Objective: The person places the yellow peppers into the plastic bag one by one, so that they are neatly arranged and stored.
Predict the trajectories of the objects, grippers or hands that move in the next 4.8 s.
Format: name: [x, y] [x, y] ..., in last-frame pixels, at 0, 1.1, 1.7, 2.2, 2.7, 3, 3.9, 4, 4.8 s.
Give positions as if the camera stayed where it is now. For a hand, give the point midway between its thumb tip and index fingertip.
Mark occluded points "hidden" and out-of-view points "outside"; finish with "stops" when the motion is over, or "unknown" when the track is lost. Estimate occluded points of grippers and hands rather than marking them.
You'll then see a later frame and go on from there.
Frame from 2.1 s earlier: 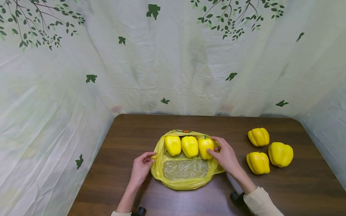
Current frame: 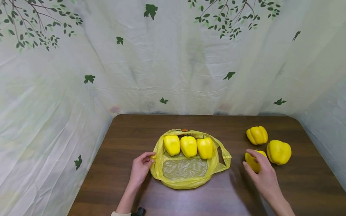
yellow bell pepper: [256, 161] [256, 160] [255, 161] [254, 163] [249, 164] [243, 164] [228, 162] [226, 162] [211, 162]
right hand: [240, 157] [256, 154] [251, 155] [251, 157] [246, 158] [239, 158] [224, 156] [222, 156] [207, 157]

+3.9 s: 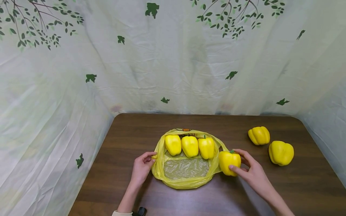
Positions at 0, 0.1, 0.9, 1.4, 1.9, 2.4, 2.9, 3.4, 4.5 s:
yellow bell pepper: [230, 163] [228, 163] [213, 162] [204, 163] [195, 165] [187, 167] [181, 168] [177, 168] [170, 167]
right hand: [226, 157] [224, 157] [209, 157] [200, 159] [191, 162] [182, 165] [177, 164] [173, 163] [167, 162]

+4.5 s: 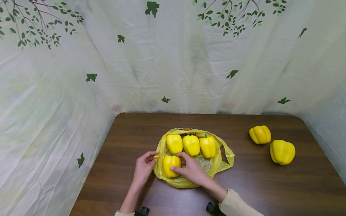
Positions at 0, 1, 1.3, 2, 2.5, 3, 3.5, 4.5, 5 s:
right hand: [168, 162] [180, 160] [185, 157] [200, 152] [215, 150] [230, 152] [242, 154] [268, 156] [284, 156]

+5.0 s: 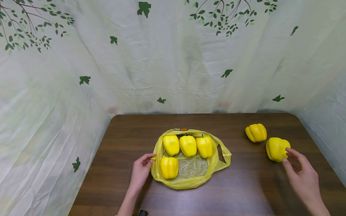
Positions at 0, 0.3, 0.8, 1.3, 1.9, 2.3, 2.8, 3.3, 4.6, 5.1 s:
large yellow bell pepper: [278, 149] [278, 149] [278, 149] [278, 149] [278, 149] [278, 149] [278, 149] [276, 149] [268, 152] [260, 151]
right hand: [279, 153] [283, 153] [286, 148] [285, 143] [280, 144] [281, 144] [280, 145] [279, 145] [270, 149] [261, 149]

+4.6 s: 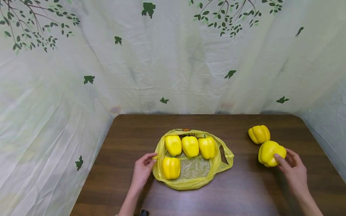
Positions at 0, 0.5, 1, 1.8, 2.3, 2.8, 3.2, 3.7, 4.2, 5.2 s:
large yellow bell pepper: [272, 154] [263, 153] [252, 155] [237, 159] [228, 160] [219, 163] [212, 163] [205, 163] [198, 165] [192, 168]
right hand: [274, 151] [265, 150] [253, 151] [238, 153] [227, 154] [218, 156] [211, 157] [204, 157] [196, 160] [190, 163]

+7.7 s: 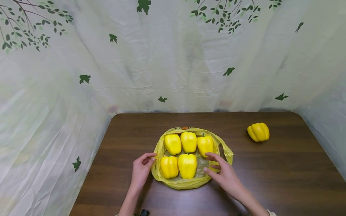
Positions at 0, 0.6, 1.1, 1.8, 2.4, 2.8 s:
right hand: [199, 161] [216, 162] [233, 158] [251, 150] [260, 139] [260, 133]

